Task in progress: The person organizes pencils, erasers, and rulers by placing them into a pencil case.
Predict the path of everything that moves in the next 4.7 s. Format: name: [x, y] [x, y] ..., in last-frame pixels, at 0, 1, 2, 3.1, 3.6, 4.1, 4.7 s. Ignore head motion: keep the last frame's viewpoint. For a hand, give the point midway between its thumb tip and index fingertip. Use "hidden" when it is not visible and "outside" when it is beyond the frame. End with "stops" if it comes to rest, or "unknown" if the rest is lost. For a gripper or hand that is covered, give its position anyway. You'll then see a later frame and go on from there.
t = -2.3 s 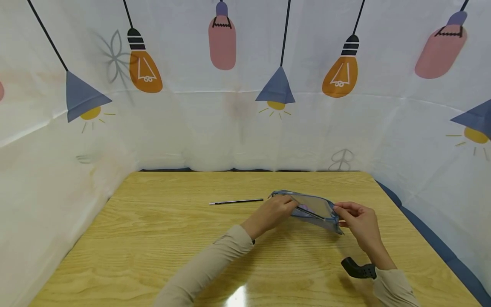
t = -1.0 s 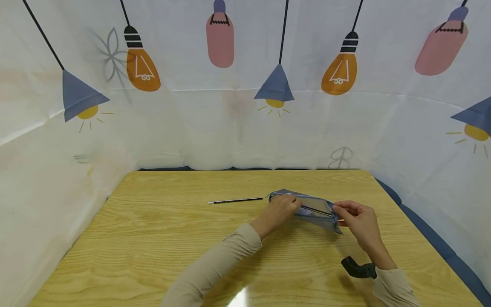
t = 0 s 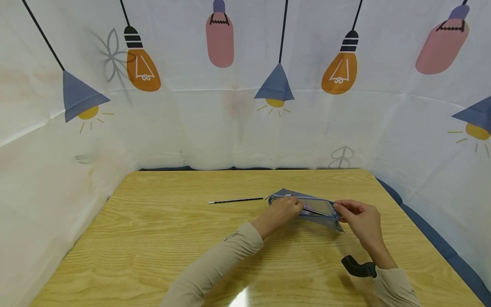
black pencil: [307, 210] [305, 213] [300, 211] [295, 209] stops
left hand: [303, 209] [302, 211] [300, 212] [288, 211] [281, 210] [275, 207] [260, 203]

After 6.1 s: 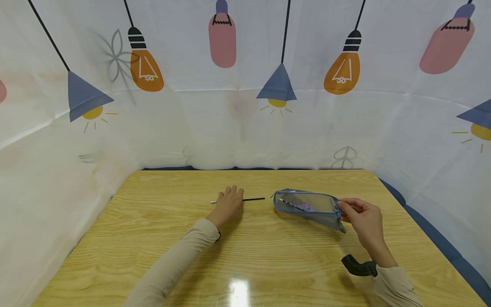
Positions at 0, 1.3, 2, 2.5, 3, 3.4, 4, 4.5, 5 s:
blue mesh pencil case: [308, 207] [308, 207] [307, 207] [305, 208] [302, 207] [300, 207] [293, 210] stops
black pencil: [239, 200] [239, 203] [238, 202] [237, 203] [235, 201] [234, 198] [235, 195] [241, 193] [247, 193]
right hand: [343, 204] [341, 205] [339, 205] [337, 206] [332, 207] [328, 207] [322, 207] [324, 205] [327, 203]

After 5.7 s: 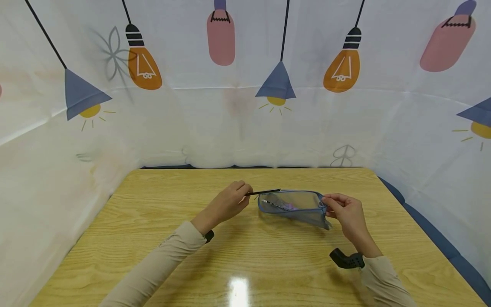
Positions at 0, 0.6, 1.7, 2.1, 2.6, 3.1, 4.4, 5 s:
black pencil: [252, 194] [254, 193] [264, 193] [271, 198] [276, 202] [280, 204] [290, 207] [290, 208]
left hand: [251, 197] [254, 197] [269, 198] [273, 202] [277, 205] [279, 206] [285, 208] [287, 210]

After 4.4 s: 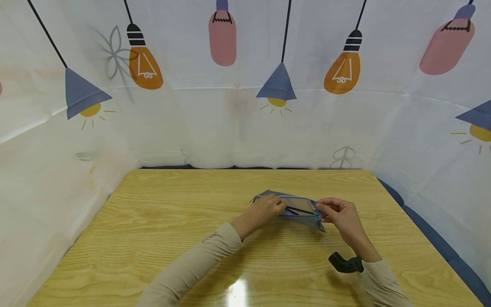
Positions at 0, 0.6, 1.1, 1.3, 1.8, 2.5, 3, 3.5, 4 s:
left hand: [285, 209] [287, 211] [289, 211] [290, 210] [291, 209] [287, 210] [273, 212] [255, 213] unknown

